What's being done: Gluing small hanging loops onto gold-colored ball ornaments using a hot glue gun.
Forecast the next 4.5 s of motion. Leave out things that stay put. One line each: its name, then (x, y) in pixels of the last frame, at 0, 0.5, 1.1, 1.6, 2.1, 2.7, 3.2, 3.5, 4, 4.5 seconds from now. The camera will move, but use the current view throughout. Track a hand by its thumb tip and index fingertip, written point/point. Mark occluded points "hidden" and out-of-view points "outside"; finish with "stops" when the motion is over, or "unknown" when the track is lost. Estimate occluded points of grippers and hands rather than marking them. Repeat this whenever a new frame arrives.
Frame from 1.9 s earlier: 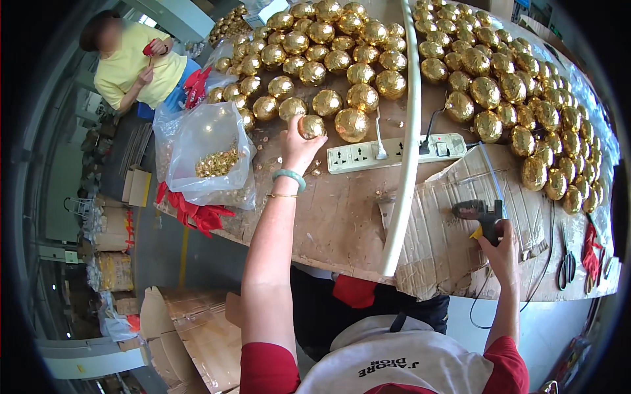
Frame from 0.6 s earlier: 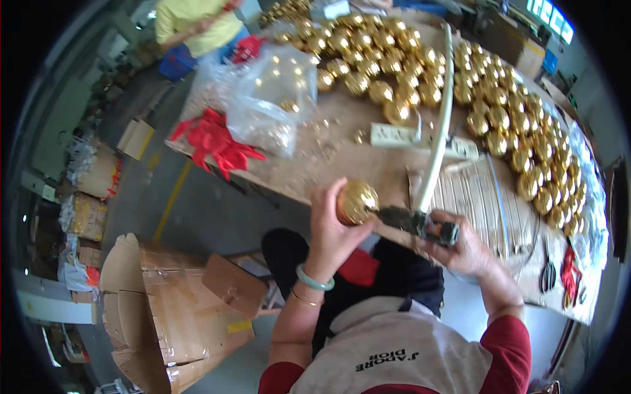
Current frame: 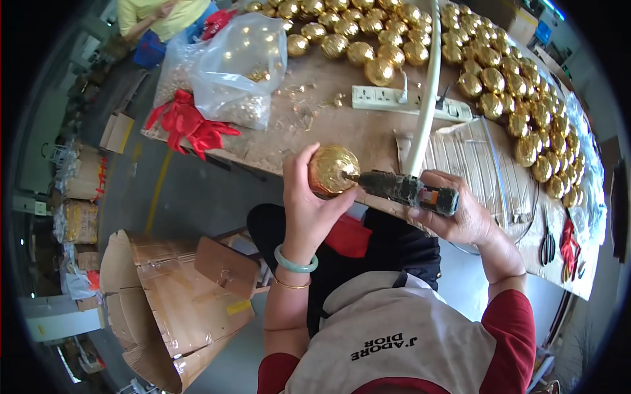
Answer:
gold foil ball ornament: (333, 170) (338, 174) (343, 173) (309, 180) (318, 210) (305, 220) (312, 214) (321, 222) (316, 225) (333, 200)
hot glue gun: (406, 190) (411, 195) (406, 199) (463, 173) (483, 175) hidden hidden hidden hidden hidden
small gold hanging loop: hidden hidden hidden hidden hidden (314, 91) (345, 82) (346, 84) (343, 87) (361, 174)
left hand: (349, 186)/(318, 144) (360, 192)/(325, 151) (364, 191)/(333, 151) (328, 195)/(300, 163) (335, 223)/(304, 193) (323, 234)/(291, 207) (329, 229)/(300, 198) (338, 238)/(308, 204) (334, 243)/(304, 204) (325, 235)/(323, 158)
right hand: (411, 213)/(427, 197) (415, 220)/(426, 200) (413, 218)/(414, 191) (460, 194)/(453, 182) (493, 192)/(500, 199) (323, 92)/(320, 85) (337, 71)/(334, 71) (342, 76)/(340, 74) (344, 84)/(340, 82) (358, 170)/(355, 161)

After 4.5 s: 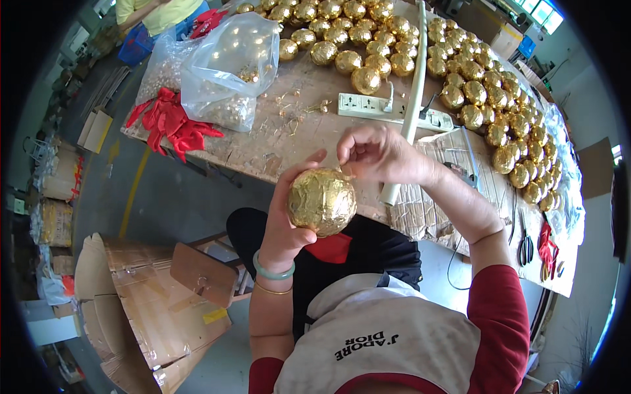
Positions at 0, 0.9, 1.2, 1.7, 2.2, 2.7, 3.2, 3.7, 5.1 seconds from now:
gold foil ball ornament: (321, 201) (321, 232) (312, 250) (302, 246) (315, 238) (316, 205) (319, 203) (317, 204) (331, 199)
small gold hanging loop: (347, 175) (355, 222) (356, 229) (345, 223) (330, 209) (341, 195) (335, 200) (331, 201) hidden
left hand: (316, 235)/(309, 159) (310, 267)/(322, 194) (307, 285)/(318, 220) (304, 281)/(309, 217) (319, 278)/(309, 201) (339, 225)/(306, 181) (345, 222)/(308, 181) (344, 222)/(308, 180) (339, 222)/(308, 178)
right hand: (344, 172)/(342, 162) (351, 205)/(346, 202) (341, 227)/(336, 224) (341, 217)/(339, 212) (344, 209)/(338, 203) (358, 190)/(351, 187) (349, 200)/(344, 194) (347, 202)/(338, 195) (344, 225)/(324, 174)

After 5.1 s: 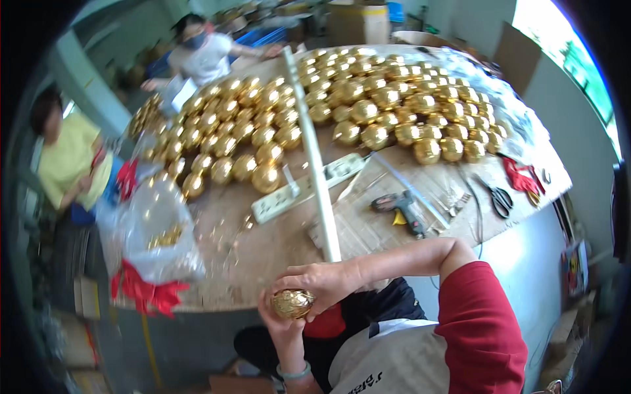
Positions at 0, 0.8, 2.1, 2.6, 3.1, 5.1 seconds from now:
gold foil ball ornament: (292, 302) (409, 91) hidden hidden hidden hidden
gold foil ball ornament: (223, 170) (223, 170) (227, 168) (227, 165) (236, 222) (269, 290)
hot glue gun: (399, 206) (399, 206) (399, 206) (402, 203) (403, 201) (313, 279)
left hand: (304, 320)/(268, 292) (282, 309)/(272, 299) (235, 171)/(215, 166) (236, 164)/(219, 160) (248, 229)/(217, 211) (296, 294)/(251, 277)
right hand: (315, 314)/(274, 286) (425, 93)/(425, 76) (410, 228)/(414, 214) (416, 221)/(423, 210) (414, 218)/(424, 212) (342, 283)/(344, 264)

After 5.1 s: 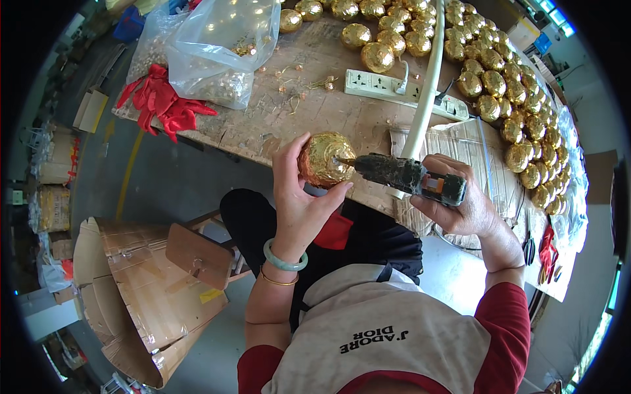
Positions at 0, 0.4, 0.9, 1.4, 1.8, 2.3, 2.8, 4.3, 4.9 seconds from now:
gold foil ball ornament: (326, 160) (324, 156) (281, 162) (301, 211) (284, 215) (263, 218) (271, 205) (320, 252) (333, 261)
hot glue gun: (406, 176) (403, 176) (423, 179) (473, 164) (472, 169) stops
small gold hanging loop: hidden hidden hidden hidden hidden (286, 75) (299, 62) (341, 229) (344, 231)
left hand: (347, 182)/(309, 134) (345, 179)/(307, 132) (303, 181)/(261, 147) (315, 230)/(281, 198) (300, 230)/(265, 203) (281, 231)/(245, 207) (286, 223)/(251, 193) (298, 274)/(316, 217) (324, 290)/(333, 226)
right hand: (413, 202)/(428, 185) (413, 202)/(416, 176) (429, 206)/(422, 183) (472, 173)/(473, 186) (420, 78)/(411, 62) (311, 66)/(299, 65) (307, 65)/(300, 59) (357, 234)/(351, 228) (353, 237)/(350, 230)

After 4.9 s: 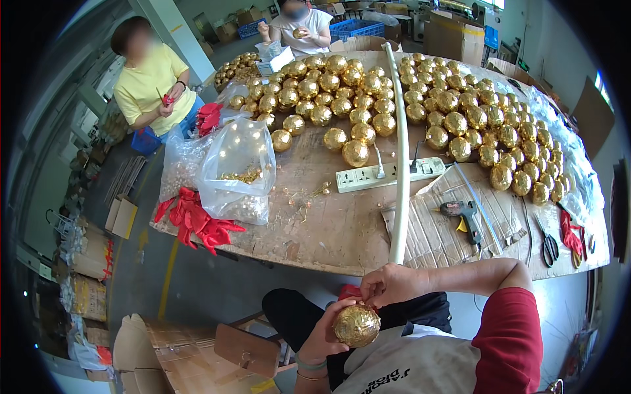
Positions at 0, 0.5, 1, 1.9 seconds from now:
gold foil ball ornament: (356, 326) (342, 317) (325, 276) (330, 279)
small gold hanging loop: (363, 302) (351, 293) (349, 260) (342, 271)
left hand: (351, 349)/(351, 300) (336, 341)/(333, 289) (342, 294)/(310, 258) (348, 292)/(313, 263)
right hand: (371, 306)/(367, 301) (366, 297)/(359, 293) (363, 252)/(355, 250) (357, 273)/(346, 268)

